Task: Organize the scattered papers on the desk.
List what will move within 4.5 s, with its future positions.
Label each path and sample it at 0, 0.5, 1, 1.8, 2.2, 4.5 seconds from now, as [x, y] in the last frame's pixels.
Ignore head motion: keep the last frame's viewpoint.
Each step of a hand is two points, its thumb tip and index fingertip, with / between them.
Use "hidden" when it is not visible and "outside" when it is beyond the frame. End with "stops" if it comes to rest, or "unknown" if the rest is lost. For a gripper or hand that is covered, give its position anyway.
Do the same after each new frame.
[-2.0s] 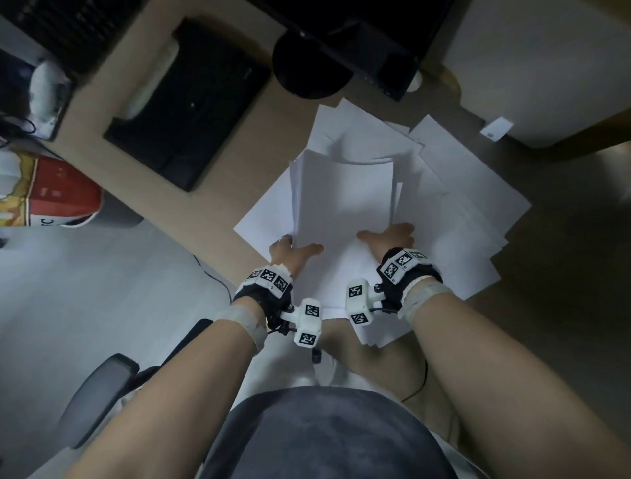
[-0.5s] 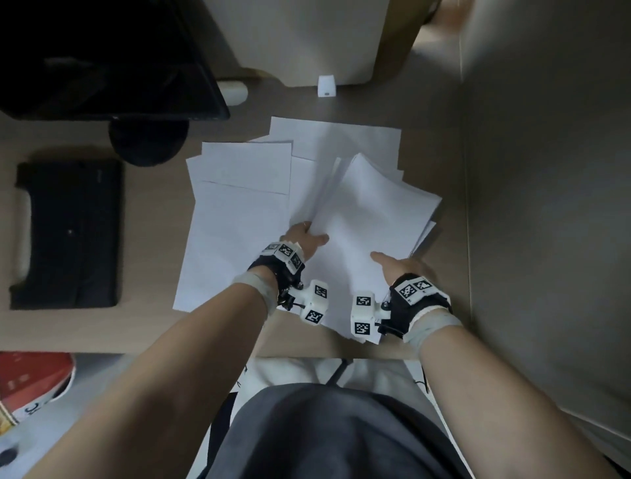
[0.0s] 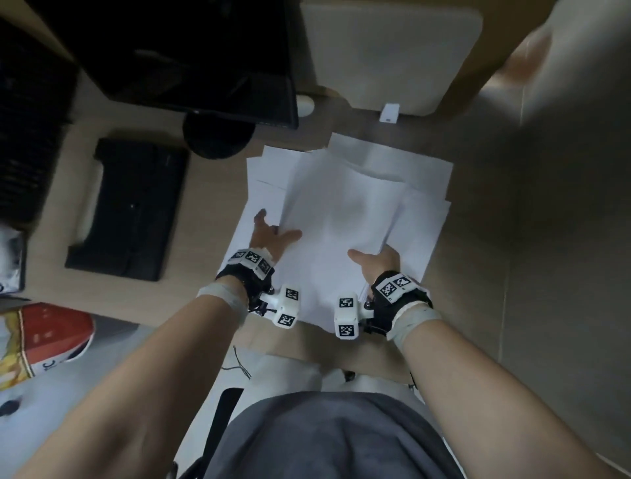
stack of white papers: [335, 232] [283, 225] [281, 217] [277, 224] [253, 234] [322, 249]
left hand: [300, 234]/[273, 215] [257, 226]/[231, 220] [257, 217]/[239, 213] [255, 220]/[244, 227] [227, 223]/[217, 239] [307, 245]/[296, 256]
right hand: [345, 250]/[371, 255] [296, 233]/[340, 253] [294, 224]/[318, 232] [293, 223]/[309, 230] [277, 235]/[285, 233] [356, 251]/[363, 249]

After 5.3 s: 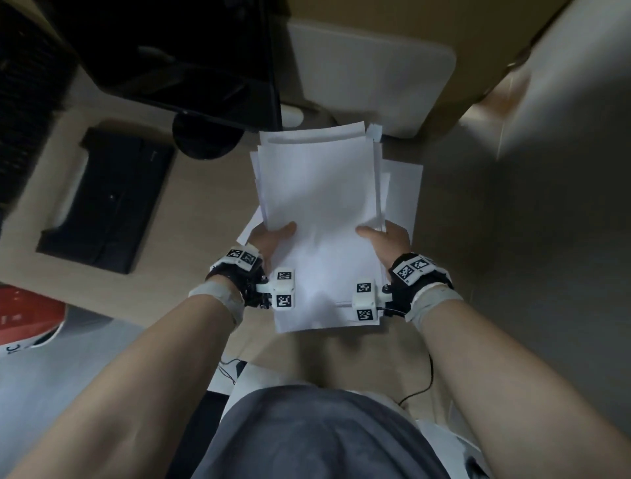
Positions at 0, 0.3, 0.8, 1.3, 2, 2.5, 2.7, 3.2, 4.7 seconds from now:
stack of white papers: [321, 225] [372, 239] [370, 235] [349, 240] [300, 245] [274, 248] [274, 247] [309, 251] [318, 247]
left hand: [297, 224]/[291, 229] [348, 229]/[332, 233] [346, 223]/[334, 228] [325, 230]/[312, 238] [273, 270]/[269, 267] [243, 229]/[232, 224] [247, 224]/[234, 227] [274, 242]/[271, 238] [337, 201]/[331, 173]
right hand: [357, 230]/[362, 232] [388, 250]/[409, 246] [377, 251]/[396, 261] [361, 251]/[382, 257] [342, 260]/[359, 239] [334, 262]/[352, 261] [335, 267]/[364, 249] [335, 267]/[367, 256] [371, 236]/[368, 243]

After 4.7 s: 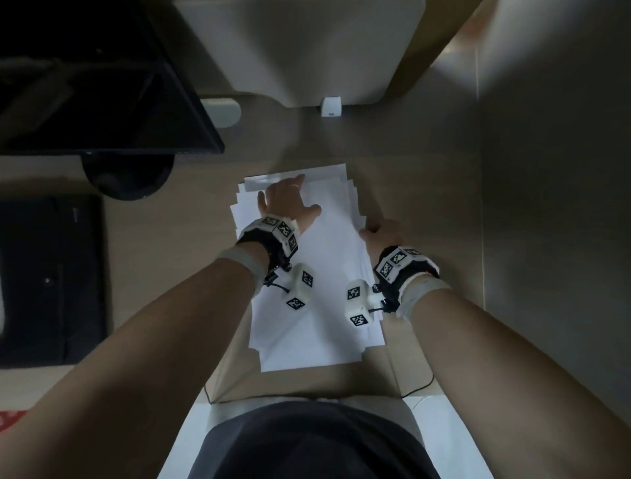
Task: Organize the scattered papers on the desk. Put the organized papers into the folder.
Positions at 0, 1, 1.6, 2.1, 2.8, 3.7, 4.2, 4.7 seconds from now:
stack of white papers: [311, 262] [308, 266] [309, 278] [278, 227] [283, 278] [292, 273] [275, 233] [287, 263]
left hand: [316, 205]/[298, 172] [263, 247]/[246, 247] [270, 267]/[259, 267] [246, 227]/[162, 195] [243, 260]/[234, 242] [230, 240]/[218, 232] [193, 207]/[187, 187] [233, 260]/[226, 246]
right hand: [364, 230]/[363, 239] [351, 242]/[379, 246] [329, 279]/[365, 258] [321, 238]/[323, 226] [325, 268]/[316, 265] [348, 275]/[361, 270] [336, 238]/[349, 227] [346, 259]/[346, 255]

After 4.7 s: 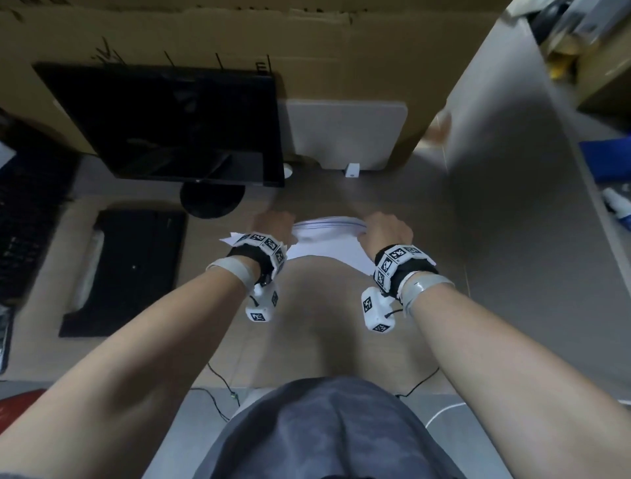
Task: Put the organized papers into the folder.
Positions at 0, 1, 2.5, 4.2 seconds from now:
stack of white papers: [327, 240] [329, 236] [307, 229] [335, 244]
left hand: [291, 237]/[286, 230] [300, 228]/[296, 221] [289, 227]/[294, 198] [325, 264]/[308, 285]
right hand: [367, 234]/[366, 235] [367, 255]/[374, 239] [346, 238]/[354, 229] [386, 287]/[390, 283]

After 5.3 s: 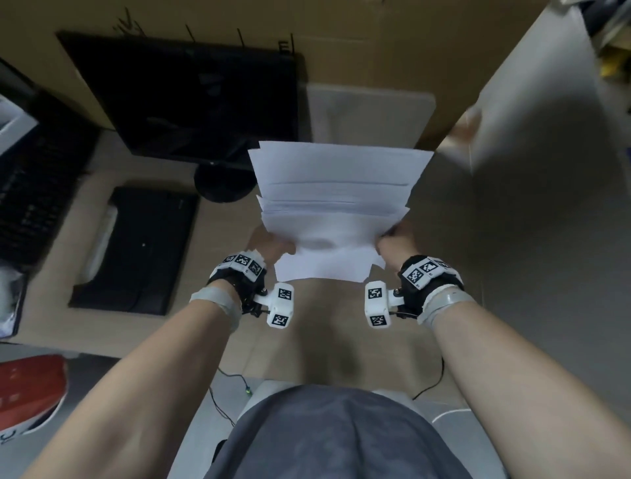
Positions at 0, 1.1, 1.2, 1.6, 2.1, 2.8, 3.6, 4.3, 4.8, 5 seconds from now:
stack of white papers: [335, 209] [323, 200] [321, 170] [319, 208] [319, 209] [318, 203] [316, 201] [322, 198] [324, 187] [327, 188]
left hand: [291, 253]/[287, 242] [293, 210]/[281, 208] [293, 184]/[280, 181] [291, 224]/[273, 212] [283, 222]/[278, 213] [281, 217]/[275, 208] [286, 218]/[278, 202] [287, 203]/[276, 197] [289, 135]/[260, 151] [303, 135]/[277, 146]
right hand: [381, 244]/[384, 241] [346, 207]/[354, 214] [346, 184]/[352, 194] [342, 230]/[347, 226] [370, 225]/[363, 227] [373, 225]/[362, 223] [345, 223]/[346, 214] [352, 210]/[359, 202] [352, 204]/[356, 196] [351, 204]/[354, 195]

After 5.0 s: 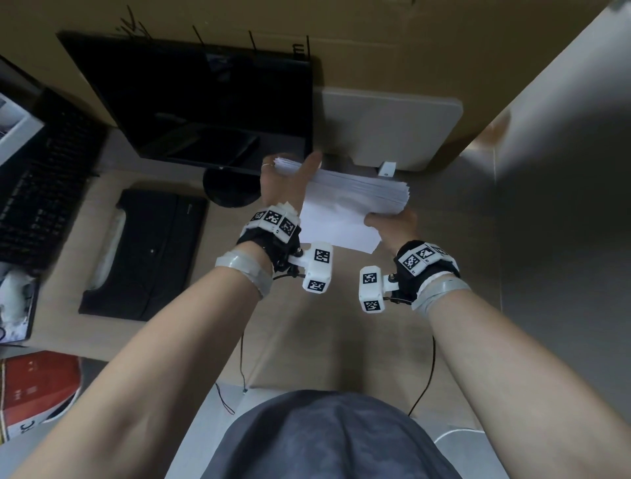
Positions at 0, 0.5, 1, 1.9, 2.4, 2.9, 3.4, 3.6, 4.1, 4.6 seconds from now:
stack of white papers: [342, 205] [343, 202] [342, 201] [343, 198] [344, 219] [353, 162] [337, 225] [338, 216] [341, 222] [340, 222]
left hand: [319, 151]/[290, 159] [331, 160]/[285, 153] [318, 161]/[291, 168] [308, 187]/[292, 168] [311, 231]/[303, 226] [298, 189]/[295, 181] [295, 232]/[292, 234] [299, 224]/[292, 221] [302, 232]/[297, 227] [301, 234]/[296, 226]
right hand: [367, 221]/[371, 211] [360, 187]/[383, 180] [374, 162]/[393, 168] [385, 192]/[408, 175] [370, 237]/[377, 230] [383, 197]/[389, 185] [367, 240]/[372, 236] [363, 236]/[367, 228] [381, 177]/[385, 185] [395, 178]/[377, 179]

